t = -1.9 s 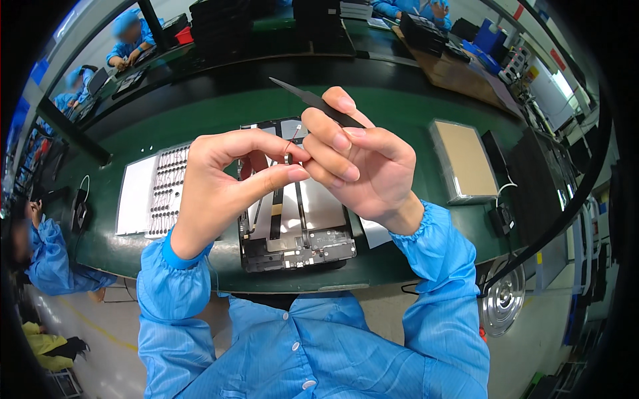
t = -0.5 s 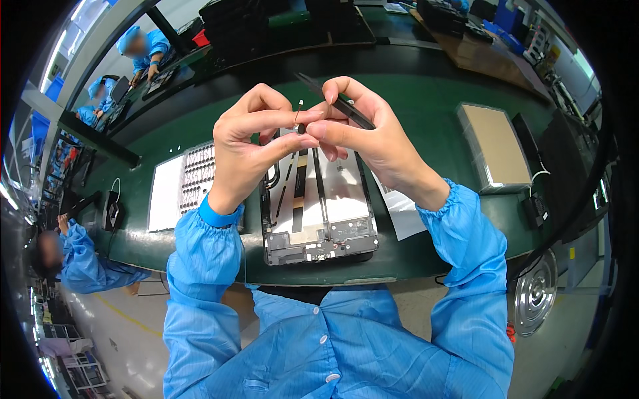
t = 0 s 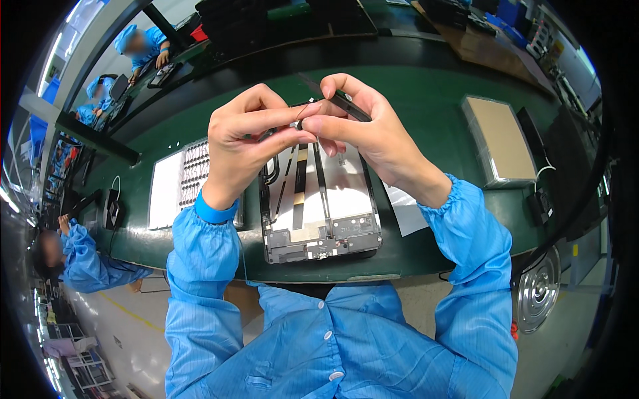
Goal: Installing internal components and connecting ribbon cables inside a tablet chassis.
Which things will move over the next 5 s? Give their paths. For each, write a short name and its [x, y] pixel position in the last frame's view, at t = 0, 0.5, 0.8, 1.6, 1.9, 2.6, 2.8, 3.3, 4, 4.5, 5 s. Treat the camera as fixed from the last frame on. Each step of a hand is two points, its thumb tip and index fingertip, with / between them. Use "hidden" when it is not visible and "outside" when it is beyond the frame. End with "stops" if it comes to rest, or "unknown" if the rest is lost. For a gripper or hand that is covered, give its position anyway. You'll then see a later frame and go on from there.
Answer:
black tweezers: [339, 101] [349, 103] [350, 99] [356, 91] [366, 90] [359, 94] [359, 96] stops
coin vibration motor with wires: [298, 125] [305, 120] [301, 119] [313, 115] [337, 116] [343, 120] [342, 120] [340, 123] [344, 124] stops
left hand: [308, 138]/[312, 106] [302, 120]/[314, 101] [298, 125]/[302, 102] [307, 119]/[307, 105] [330, 119]/[324, 115] [340, 124]/[330, 121] [340, 126]/[330, 121] [331, 121]/[324, 118] [329, 126]/[322, 120] [326, 130]/[321, 123] [326, 131]/[321, 124]
right hand: [313, 122]/[321, 100] [313, 116]/[331, 96] [314, 117]/[332, 97] [323, 117]/[338, 96] [340, 113]/[347, 94] [338, 118]/[344, 93] [340, 120]/[344, 96] [341, 123]/[346, 97] [347, 123]/[355, 102] [346, 127]/[354, 103] [347, 129]/[355, 104]

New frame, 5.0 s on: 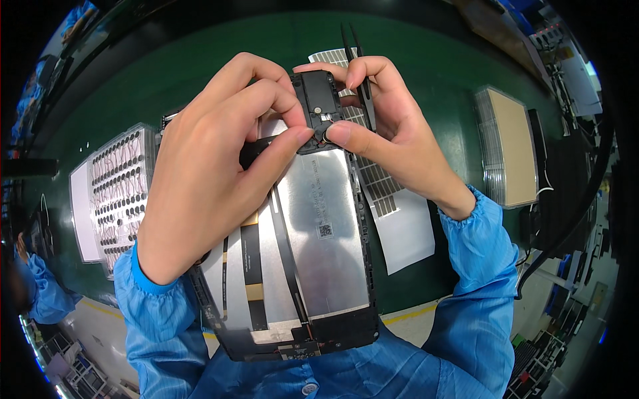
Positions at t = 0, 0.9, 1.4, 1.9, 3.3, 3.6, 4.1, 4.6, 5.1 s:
black tweezers: [360, 80] [366, 87] [360, 85] [365, 87] [450, 18] outside outside [365, 15] [409, 116]
coin vibration motor with wires: [326, 134] [317, 111] stops
left hand: [290, 136]/[282, 124] [300, 183]/[304, 167] [296, 191]/[306, 169] [302, 190]/[311, 171] [311, 230]/[295, 99] [298, 192]/[287, 113] [299, 183]/[288, 100] [308, 169]/[309, 103] [349, 138]/[342, 126]
right hand: [330, 137]/[346, 85] [324, 182]/[338, 78] [318, 190]/[328, 89] [323, 190]/[331, 89] [273, 175]/[367, 87] [273, 157]/[349, 24] [271, 151]/[339, 21] [287, 144]/[331, 35] [373, 131]/[387, 98]

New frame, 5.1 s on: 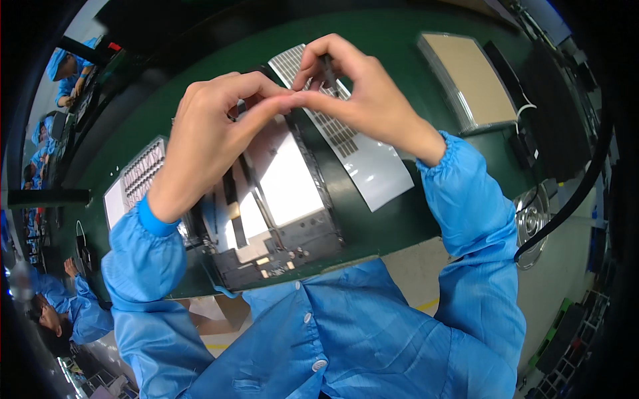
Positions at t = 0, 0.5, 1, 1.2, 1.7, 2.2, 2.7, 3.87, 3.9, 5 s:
black tweezers: [329, 72] [382, 97] [378, 106] [373, 92] [361, 64] [350, 41] [402, 73] [392, 118] [392, 117] [243, 73]
open tablet chassis: [262, 188] [262, 188] [262, 188] [238, 180] [224, 32] [137, 100] stops
left hand: [281, 95]/[279, 92] [225, 123]/[247, 95] [176, 195]/[157, 150] [230, 231]/[185, 174] [229, 174]/[210, 146] [198, 180]/[208, 170] [206, 187]/[213, 178] [354, 182]/[366, 162] [354, 182]/[366, 162] [216, 146]/[203, 124]
right hand: [303, 90]/[310, 67] [365, 97]/[358, 91] [354, 116]/[346, 88] [320, 178]/[317, 114] [252, 3]/outside [324, 40]/[326, 42] [378, 68]/[371, 62] [373, 124]/[375, 128] [373, 124]/[375, 128] [224, 71]/[244, 77]

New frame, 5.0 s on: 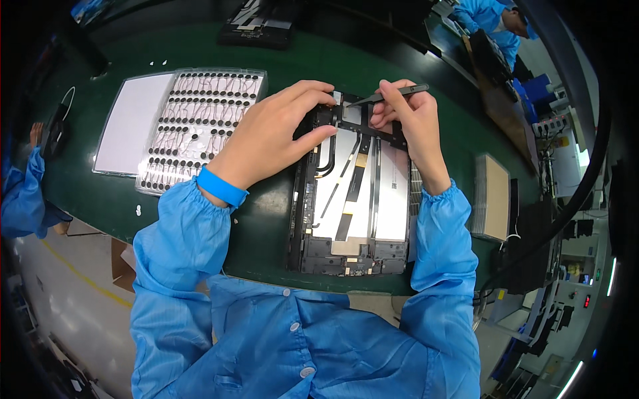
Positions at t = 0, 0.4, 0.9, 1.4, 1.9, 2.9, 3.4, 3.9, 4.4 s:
black tweezers: [389, 95] [414, 99] [443, 193] [437, 193] [422, 110] [344, 30] [462, 118] [439, 118] [423, 118]
left hand: [329, 131]/[330, 103] [336, 131]/[344, 120] [415, 239]/[413, 217] [407, 233]/[399, 215] [363, 123]/[367, 112] [382, 153]/[380, 137] [356, 148]/[358, 140] [377, 124]/[389, 117] [375, 119]/[381, 113]
right hand: [382, 82]/[381, 95] [396, 84]/[392, 92] [443, 188]/[437, 188] [434, 190]/[428, 190] [421, 102]/[409, 107] [324, 28]/[314, 27] [452, 104]/[435, 103] [438, 110]/[425, 111] [419, 115]/[408, 110]

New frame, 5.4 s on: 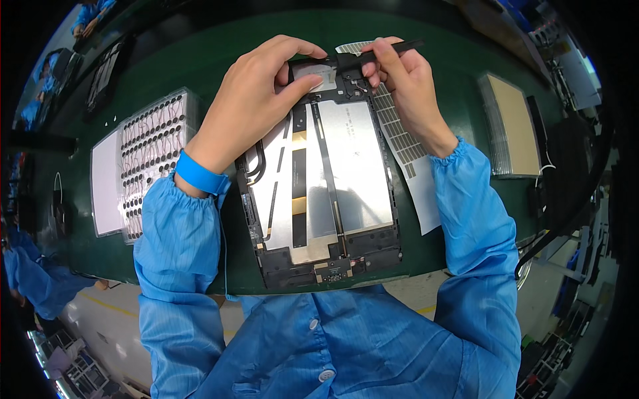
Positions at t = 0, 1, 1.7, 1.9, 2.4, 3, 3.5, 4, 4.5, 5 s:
black tweezers: [377, 55] [369, 48] [383, 48] [164, 130] [133, 116] [135, 114] [138, 119] [142, 97] [140, 88] [400, 43]
coin vibration motor with wires: hidden hidden hidden hidden [138, 147] [130, 147] [132, 152] [131, 140] [117, 123] [348, 51]
left hand: [317, 79]/[322, 52] [313, 90]/[326, 79] [284, 196]/[277, 174] [151, 210]/[150, 203] [130, 182]/[129, 175] [133, 155]/[127, 152] [138, 159]/[129, 157] [135, 156]/[127, 147] [119, 133]/[113, 122] [326, 80]/[317, 77]
right hand: [381, 41]/[362, 48] [363, 42]/[352, 51] [327, 14]/[309, 38] [156, 141]/[149, 139] [136, 146]/[135, 131] [125, 143]/[126, 129] [129, 146]/[129, 137] [127, 126]/[131, 112] [116, 126]/[127, 106] [357, 52]/[364, 37]

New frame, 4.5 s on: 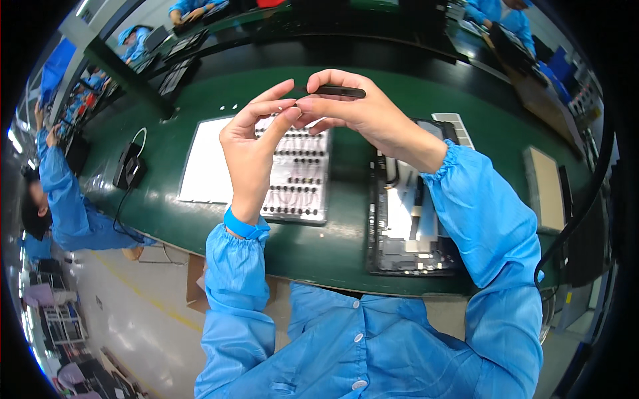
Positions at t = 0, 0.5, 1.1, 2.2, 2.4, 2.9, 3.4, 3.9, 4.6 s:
black tweezers: [334, 91] [478, 119] [453, 132] [466, 142] [477, 181] [490, 129] [494, 91] [496, 191] hidden
open tablet chassis: [417, 198] [417, 198] [417, 198] [417, 198] [422, 192] [389, 63] [359, 76] stops
coin vibration motor with wires: [298, 104] [448, 119] [437, 146] [441, 142] hidden hidden hidden hidden hidden
left hand: [293, 112]/[288, 102] [437, 135]/[432, 132] [437, 149]/[433, 143] [434, 140]/[431, 125] [410, 177]/[408, 137] [400, 176]/[370, 133] [407, 194]/[416, 183] [462, 244]/[458, 228] [458, 216]/[462, 196]
right hand: [308, 105]/[310, 97] [454, 121]/[458, 111] [437, 144]/[438, 120] [446, 150]/[451, 130] [461, 186]/[471, 164] [421, 49]/[428, 37] [480, 78]/[467, 77] [487, 191]/[484, 188] [502, 163]/[493, 164]

